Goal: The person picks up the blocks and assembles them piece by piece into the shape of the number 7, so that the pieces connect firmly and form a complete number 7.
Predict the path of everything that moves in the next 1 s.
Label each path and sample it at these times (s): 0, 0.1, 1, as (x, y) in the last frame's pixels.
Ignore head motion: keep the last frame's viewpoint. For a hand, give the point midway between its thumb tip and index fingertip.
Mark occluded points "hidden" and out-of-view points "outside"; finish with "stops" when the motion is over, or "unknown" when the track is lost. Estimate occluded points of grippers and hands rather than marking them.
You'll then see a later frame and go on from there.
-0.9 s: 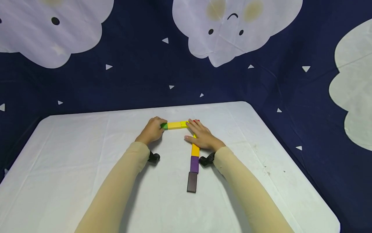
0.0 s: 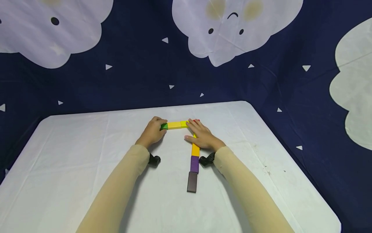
left hand: (167, 126) (167, 126) (161, 138)

